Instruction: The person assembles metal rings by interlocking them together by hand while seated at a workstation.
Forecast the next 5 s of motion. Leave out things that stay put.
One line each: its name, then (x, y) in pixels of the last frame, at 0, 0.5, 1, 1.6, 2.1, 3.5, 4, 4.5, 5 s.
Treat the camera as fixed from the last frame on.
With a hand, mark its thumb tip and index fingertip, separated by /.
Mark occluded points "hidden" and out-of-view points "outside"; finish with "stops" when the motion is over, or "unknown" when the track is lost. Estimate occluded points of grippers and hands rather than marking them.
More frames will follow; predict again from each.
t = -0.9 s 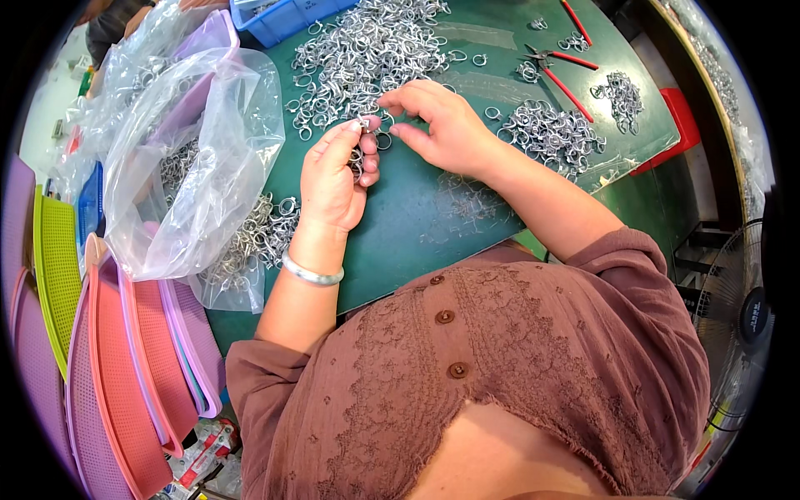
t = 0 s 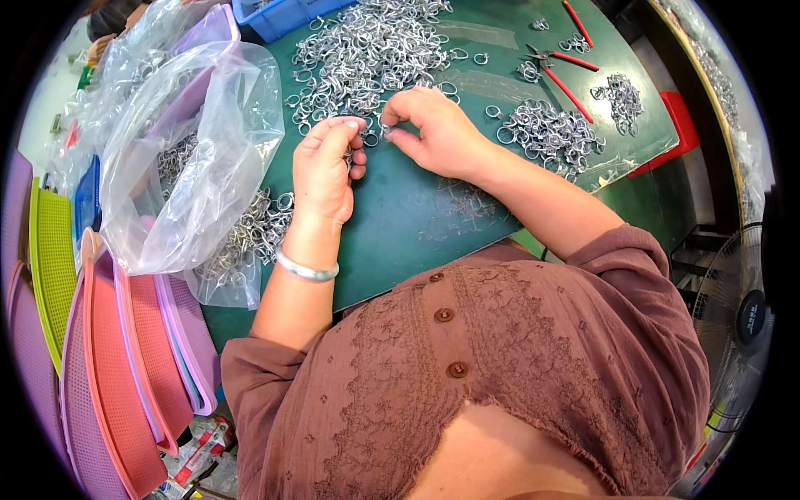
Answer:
silver metal ring: (386, 131) (393, 128) (393, 129) (397, 135) (398, 138) (399, 135) (401, 136) (409, 144) (416, 153)
left hand: (351, 123)/(360, 123) (382, 134)/(385, 128) (388, 137)/(384, 131) (389, 134)/(390, 136) (385, 132)/(388, 134) (316, 225)/(310, 210) (367, 180)/(358, 154) (388, 145)/(396, 141) (396, 149)/(403, 138)
right hand: (395, 136)/(392, 123) (400, 128)/(395, 113) (402, 127)/(391, 105) (398, 135)/(385, 115) (392, 138)/(385, 122) (405, 136)/(392, 129) (407, 131)/(391, 110) (420, 134)/(404, 119) (427, 152)/(414, 142)

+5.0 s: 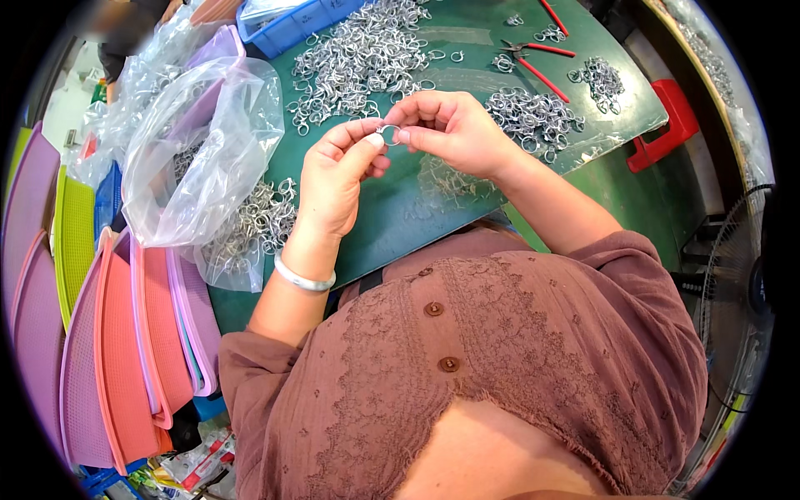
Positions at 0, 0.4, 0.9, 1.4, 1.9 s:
left hand: (374, 134)/(382, 127) (368, 142)/(380, 133) (369, 144)/(375, 140) (380, 140)/(379, 135) (406, 140)/(396, 127)
right hand: (401, 135)/(390, 128) (403, 139)/(390, 128) (398, 139)/(387, 132) (394, 146)/(379, 140) (414, 140)/(398, 129)

